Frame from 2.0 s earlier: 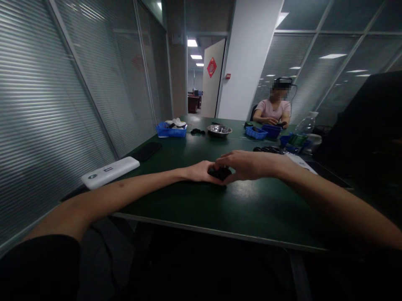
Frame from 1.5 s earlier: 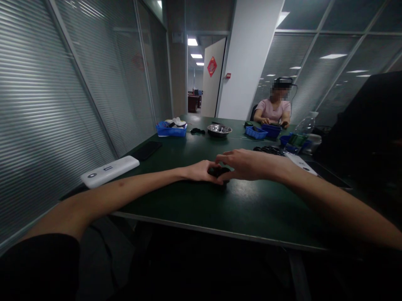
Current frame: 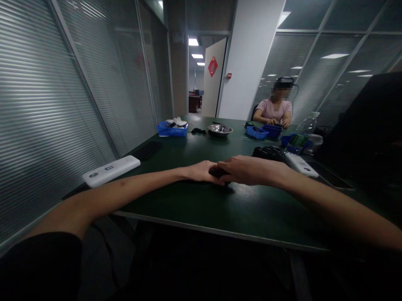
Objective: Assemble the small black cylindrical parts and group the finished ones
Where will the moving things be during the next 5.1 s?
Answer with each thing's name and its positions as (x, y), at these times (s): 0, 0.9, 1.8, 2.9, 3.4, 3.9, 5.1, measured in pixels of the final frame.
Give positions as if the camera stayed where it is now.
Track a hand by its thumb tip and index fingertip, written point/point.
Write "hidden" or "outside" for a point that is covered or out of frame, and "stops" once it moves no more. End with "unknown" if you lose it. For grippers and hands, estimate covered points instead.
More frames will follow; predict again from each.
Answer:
left hand: (223, 186)/(226, 177) (224, 185)/(225, 178) (217, 173)/(220, 164) (219, 173)/(223, 162) (221, 178)/(224, 166) stops
right hand: (223, 179)/(218, 173) (234, 175)/(228, 168) (225, 185)/(222, 164) (232, 174)/(231, 166) (229, 179)/(228, 169) stops

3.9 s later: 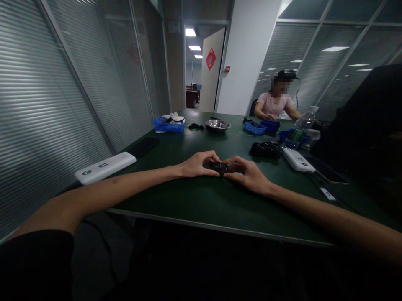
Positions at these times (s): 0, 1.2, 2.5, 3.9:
left hand: (219, 176)/(221, 164) (220, 175)/(222, 165) (221, 174)/(220, 157) (223, 187)/(226, 174)
right hand: (226, 176)/(224, 165) (226, 176)/(224, 166) (226, 172)/(226, 161) (223, 176)/(215, 161)

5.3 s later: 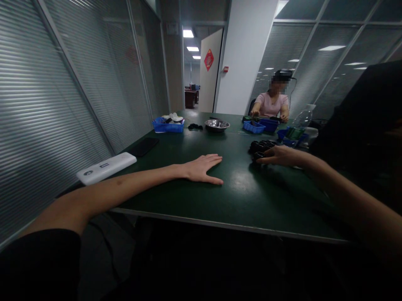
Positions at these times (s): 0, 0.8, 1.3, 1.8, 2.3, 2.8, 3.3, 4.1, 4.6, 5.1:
left hand: (221, 184)/(225, 160) (221, 184)/(225, 162) (221, 183)/(227, 168) (221, 184)/(226, 175) (224, 185)/(235, 169) (215, 179)/(226, 174) (216, 179)/(226, 174) (222, 173)/(228, 170) stops

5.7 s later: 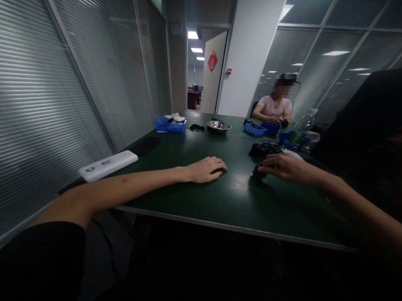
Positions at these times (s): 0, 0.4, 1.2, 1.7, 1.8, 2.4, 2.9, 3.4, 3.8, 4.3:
black cylindrical part: (259, 171) (237, 173) (219, 166) stops
left hand: (222, 174)/(229, 172) (224, 175)/(229, 172) (226, 175)/(219, 166) stops
right hand: (259, 170)/(262, 174) (238, 172)/(239, 176) (221, 168)/(222, 159) (220, 170)/(221, 162) (219, 170)/(221, 162) (218, 169)/(217, 162) (219, 170)/(221, 170) (220, 170)/(220, 171) (222, 171)/(221, 172) (225, 170)/(221, 173)

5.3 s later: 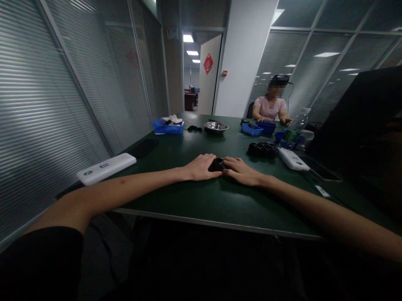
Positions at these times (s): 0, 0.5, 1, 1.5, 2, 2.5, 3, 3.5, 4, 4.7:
right hand: (223, 170)/(216, 166) (215, 167)/(218, 169) (215, 168)/(218, 170) (216, 169)/(219, 170) (217, 169)/(219, 171) (217, 170)/(219, 170) (218, 168)/(219, 163) stops

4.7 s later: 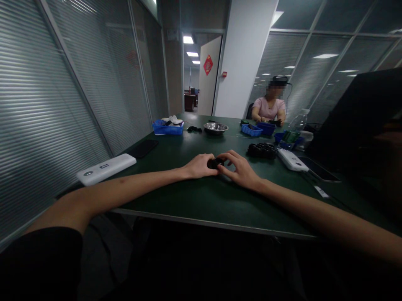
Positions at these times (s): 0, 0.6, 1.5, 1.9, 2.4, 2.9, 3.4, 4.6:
right hand: (220, 167)/(217, 160) (222, 168)/(214, 159) (227, 168)/(213, 160) (221, 165)/(217, 158) (220, 166)/(218, 160) (221, 166)/(216, 159) (223, 167)/(214, 159) (228, 169)/(214, 164)

